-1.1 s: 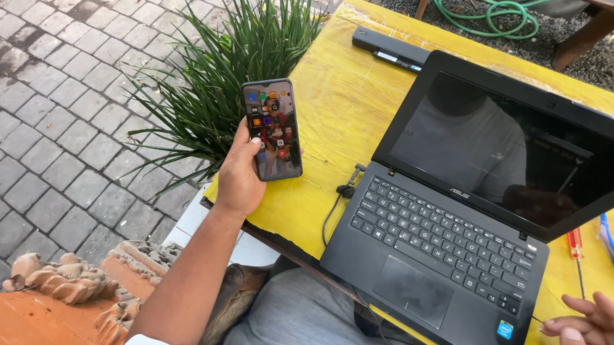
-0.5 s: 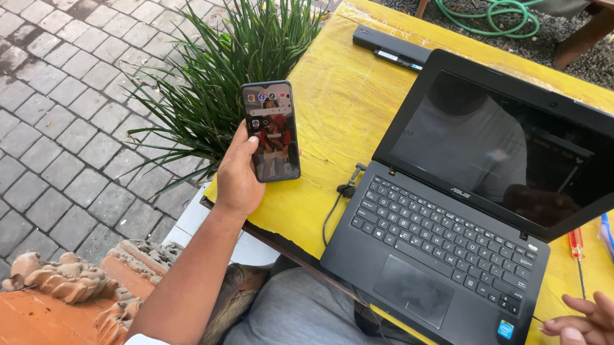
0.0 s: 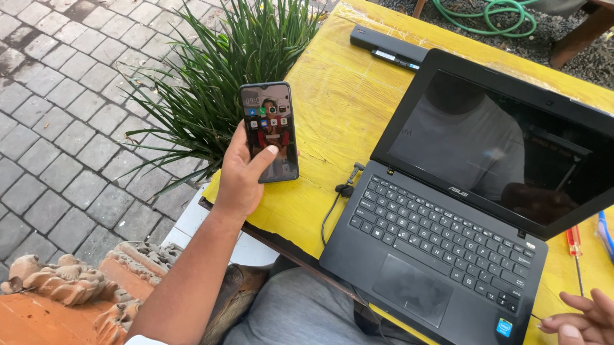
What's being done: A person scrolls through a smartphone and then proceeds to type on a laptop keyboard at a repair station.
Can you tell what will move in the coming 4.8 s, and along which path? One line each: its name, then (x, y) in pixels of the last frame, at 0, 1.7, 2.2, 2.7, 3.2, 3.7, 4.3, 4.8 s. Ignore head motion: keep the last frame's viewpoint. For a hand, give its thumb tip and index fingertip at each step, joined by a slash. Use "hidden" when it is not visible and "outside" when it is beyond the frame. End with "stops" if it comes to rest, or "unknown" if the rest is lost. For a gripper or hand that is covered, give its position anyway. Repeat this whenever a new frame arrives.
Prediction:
black smartphone: (269, 131) (262, 132) (257, 137) (253, 131) (266, 121) (266, 115) (263, 114) (255, 130)
left hand: (274, 145)/(268, 113) (240, 134)/(268, 120) (253, 141)/(259, 120) (232, 141)/(245, 122) (249, 147)/(261, 110) (287, 163)/(245, 103) (278, 156)/(239, 102) (233, 131)/(247, 110)

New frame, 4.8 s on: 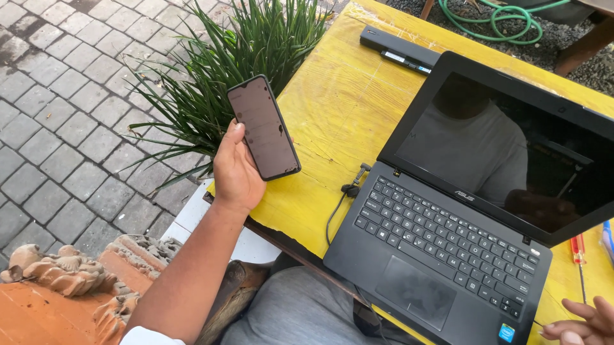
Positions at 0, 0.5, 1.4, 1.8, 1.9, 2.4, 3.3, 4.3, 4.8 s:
left hand: (241, 127)/(256, 107) (235, 125)/(259, 110) (236, 126)/(257, 109) (237, 127)/(258, 109) (237, 127)/(258, 108) (242, 129)/(259, 110) (246, 132)/(259, 109) (271, 143)/(265, 112) (250, 133)/(263, 108)

